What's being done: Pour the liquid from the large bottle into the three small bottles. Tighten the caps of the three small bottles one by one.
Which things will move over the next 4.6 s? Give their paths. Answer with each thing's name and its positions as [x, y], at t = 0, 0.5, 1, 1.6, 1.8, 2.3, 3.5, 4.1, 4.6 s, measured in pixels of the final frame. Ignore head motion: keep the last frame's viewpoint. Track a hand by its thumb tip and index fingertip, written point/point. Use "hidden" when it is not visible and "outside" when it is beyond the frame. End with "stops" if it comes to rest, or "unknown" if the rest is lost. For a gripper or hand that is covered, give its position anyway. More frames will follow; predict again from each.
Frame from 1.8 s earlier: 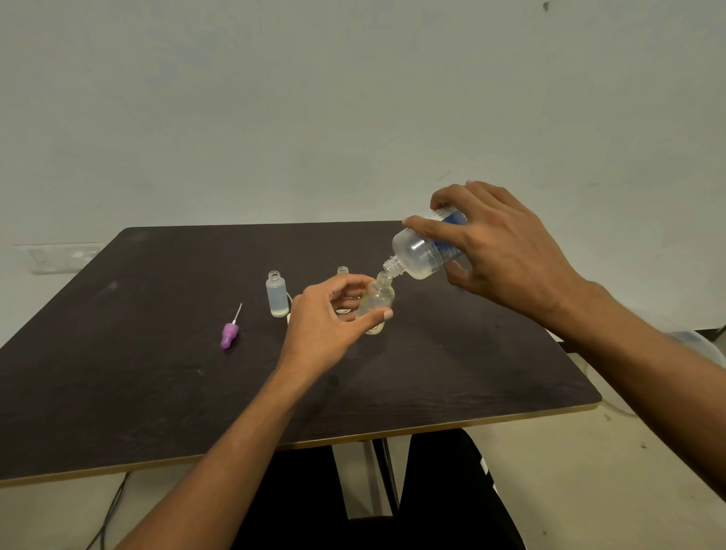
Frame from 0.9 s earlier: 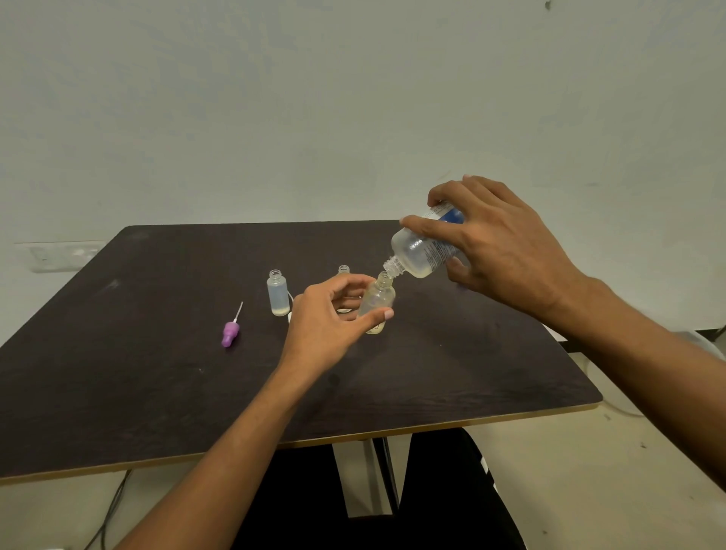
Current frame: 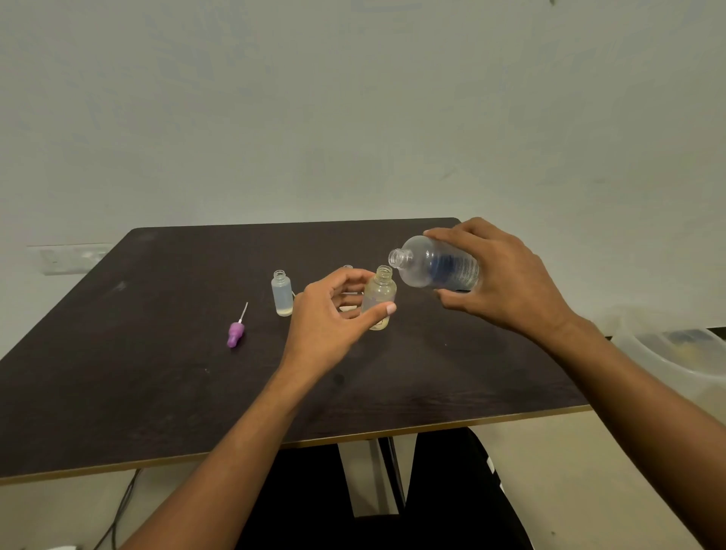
large clear bottle with blue label: [438, 265] [446, 277] [445, 285] [448, 303] [450, 305] [453, 305] [427, 304] [447, 255] [448, 246]
small yellowish bottle with purple label: [379, 298] [374, 296] [315, 289] [216, 296] stops
left hand: [393, 304]/[374, 276] [388, 304]/[369, 274] [328, 295]/[308, 269] [228, 299]/[207, 284] [229, 302]/[209, 288] [235, 268]/[199, 238] [435, 330]/[421, 280] [444, 273]/[438, 242] [446, 264]/[438, 239]
right hand: [437, 292]/[431, 230] [432, 287]/[456, 249] [431, 297]/[452, 255] [437, 317]/[457, 273] [440, 319]/[460, 275] [442, 321]/[462, 275] [414, 318]/[436, 275] [437, 264]/[453, 241] [442, 254]/[455, 235]

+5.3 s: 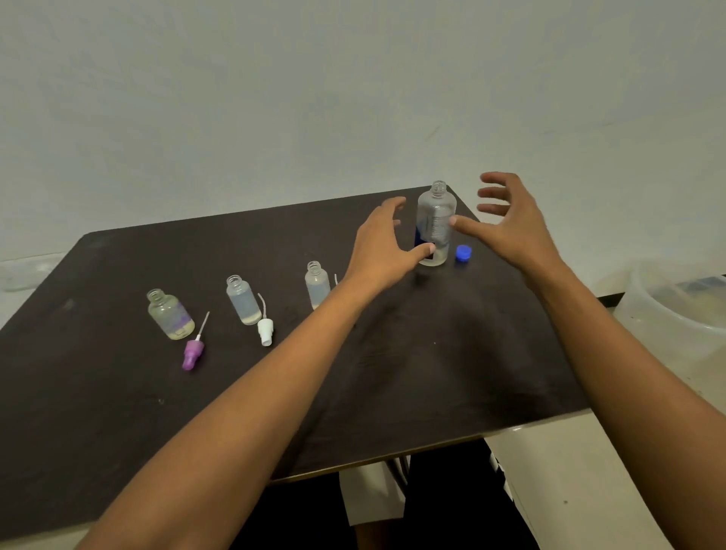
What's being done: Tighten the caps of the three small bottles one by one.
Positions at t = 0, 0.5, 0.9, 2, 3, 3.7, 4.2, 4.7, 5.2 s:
small clear bottle: [318, 286] [318, 286] [318, 286] [317, 284] [339, 288] [344, 296] [351, 296] [348, 295] [344, 293]
pink spray cap with tube: [342, 312] [342, 312] [342, 312] [357, 261] [334, 224] [341, 243] [349, 243] [343, 250] [344, 245]
left hand: [431, 247]/[399, 199] [337, 280]/[313, 232] [319, 301]/[287, 254] [326, 287]/[312, 265] [349, 287]/[332, 253] [356, 288]/[341, 255] stops
right hand: [453, 217]/[485, 175] [403, 278]/[414, 230] [374, 296]/[364, 266] [364, 261]/[352, 244] [337, 238]/[334, 212] [329, 254]/[351, 234] [325, 250]/[341, 240] [336, 250]/[329, 235] [336, 258]/[332, 235]

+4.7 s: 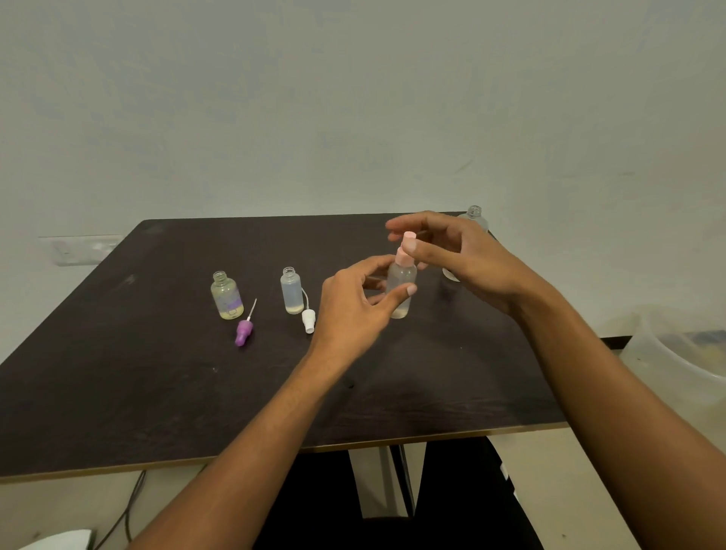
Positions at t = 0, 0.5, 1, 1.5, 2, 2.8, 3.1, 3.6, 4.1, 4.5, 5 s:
small clear bottle: [292, 291] [292, 291] [292, 291] [292, 291] [292, 291] [292, 291] [292, 291] [292, 291] [292, 291] [292, 289] [323, 290]
small clear bottle: [400, 289] [398, 287] [393, 285] [385, 268] [380, 232] [376, 233] stops
white spray cap with tube: [309, 320] [309, 320] [309, 320] [309, 320] [309, 320] [309, 320] [309, 320] [309, 320] [309, 320] [304, 323] [358, 221]
pink spray cap with tube: [406, 248] [405, 245] [400, 247] [388, 235] [382, 208] [377, 211] stops
left hand: [413, 282]/[400, 254] [411, 282]/[399, 251] [405, 280]/[393, 253] [397, 265]/[384, 242] [386, 224]/[379, 218] [385, 232]/[365, 217] [382, 209]/[366, 198] [329, 257]/[322, 233] [294, 290]/[270, 265] [299, 289]/[285, 275] [332, 287]/[321, 269]
right hand: [401, 248]/[391, 237] [398, 255]/[393, 237] [396, 259]/[396, 239] [393, 252]/[395, 237] [384, 219]/[385, 211] [394, 228]/[387, 211] [400, 219]/[395, 200] [380, 254]/[374, 227] [332, 321]/[302, 312] [318, 322]/[296, 317] [359, 229]/[363, 203]

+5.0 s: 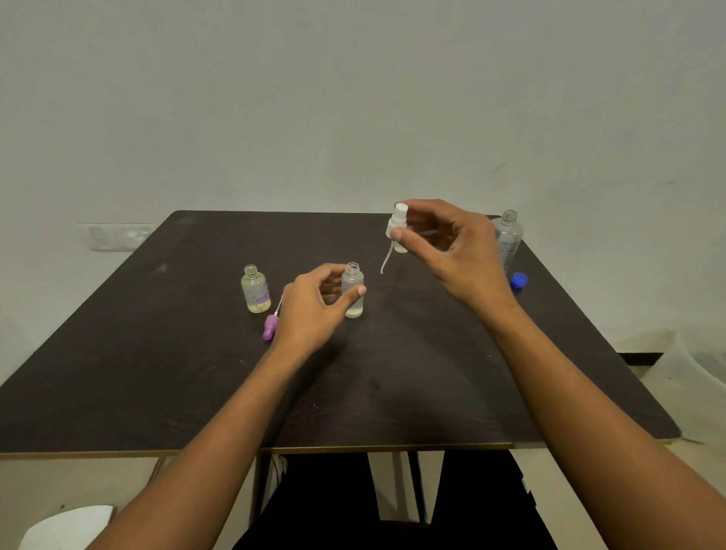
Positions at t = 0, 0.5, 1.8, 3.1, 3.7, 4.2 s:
small clear bottle: [353, 290] [384, 297] [397, 298] [396, 298] [381, 295] [368, 247]
white spray cap with tube: [397, 222] [408, 221] [405, 255] [406, 257] [387, 258] [370, 220]
left hand: [362, 287]/[352, 269] [396, 296]/[385, 273] [408, 291]/[401, 263] [409, 291]/[397, 264] [393, 291]/[382, 266] [381, 243]/[371, 228]
right hand: [396, 231]/[401, 204] [406, 233]/[408, 209] [386, 272]/[404, 263] [395, 270]/[395, 257] [377, 270]/[385, 257] [385, 237]/[374, 220]

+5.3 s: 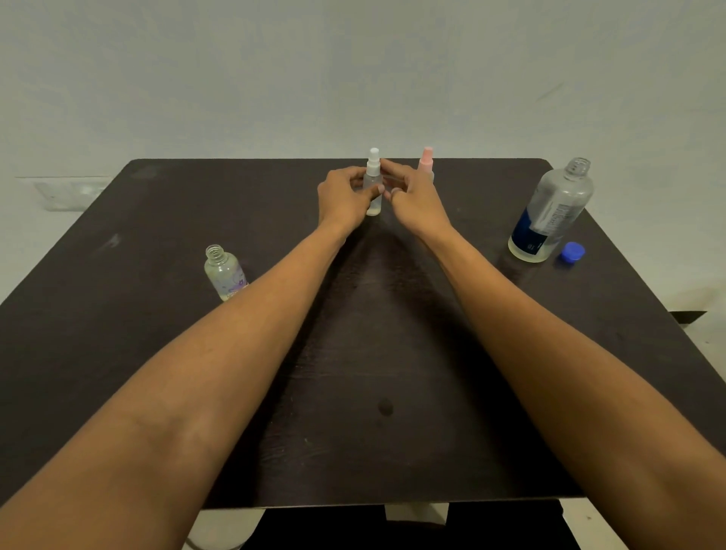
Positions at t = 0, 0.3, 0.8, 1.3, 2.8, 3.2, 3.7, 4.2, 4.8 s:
small yellowish bottle with purple label: [225, 273] [225, 273] [225, 273] hidden [335, 281] [351, 288] [359, 289] [371, 289] [378, 291]
purple spray cap with tube: [248, 324] [248, 324] [248, 324] [248, 324] [362, 165] [361, 208] [362, 233] [378, 231] [390, 232]
left hand: [381, 190]/[371, 173] [383, 189]/[357, 160] [369, 205]/[356, 174] [239, 234]/[218, 194] [348, 296]/[329, 258] [364, 301]/[344, 257] [373, 296]/[353, 245] [385, 294]/[367, 245] [395, 298]/[374, 244]
right hand: [392, 198]/[384, 166] [401, 198]/[393, 161] [408, 212]/[398, 166] [341, 274]/[316, 242] [365, 190]/[368, 142] [361, 236]/[363, 189] [362, 259]/[364, 219] [356, 259]/[364, 217] [372, 262]/[369, 234]

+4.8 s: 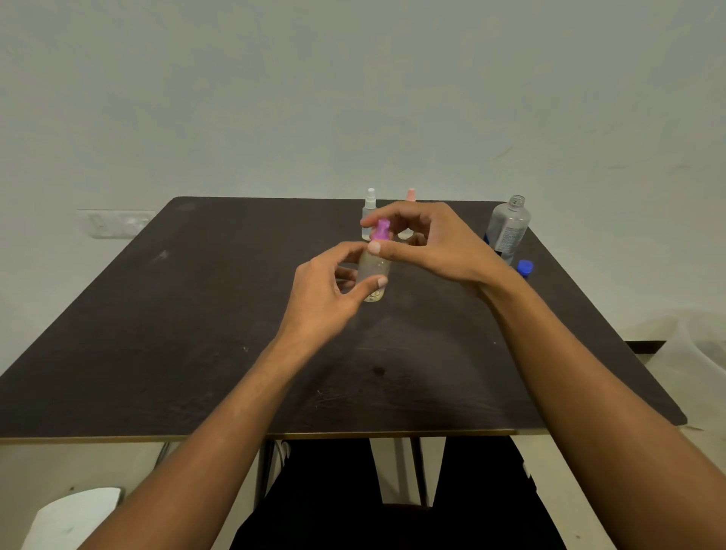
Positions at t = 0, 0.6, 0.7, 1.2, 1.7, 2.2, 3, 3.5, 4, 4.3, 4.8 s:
small yellowish bottle with purple label: [373, 274] [371, 276] [373, 277] [373, 274] [366, 274] [343, 275] [331, 222] [334, 220] [333, 224] [333, 224] hidden
purple spray cap with tube: [381, 232] [378, 234] [382, 235] [382, 230] [372, 233] [347, 240] [329, 195] stops
left hand: [385, 276]/[371, 242] [383, 279]/[371, 244] [385, 279]/[372, 246] [384, 275]/[369, 240] [378, 276]/[361, 238] [356, 279]/[341, 243] [340, 226]/[329, 210] [340, 222]/[333, 207] [336, 226]/[329, 212] [338, 227]/[321, 206] [390, 212]/[377, 188]
right hand: [369, 247]/[368, 233] [366, 251]/[365, 230] [356, 249]/[367, 229] [360, 243]/[370, 221] [365, 250]/[365, 223] [344, 261]/[348, 230] [347, 201]/[337, 194] [341, 180]/[334, 200] [336, 186]/[331, 210] [337, 189]/[332, 201] [468, 215]/[464, 200]

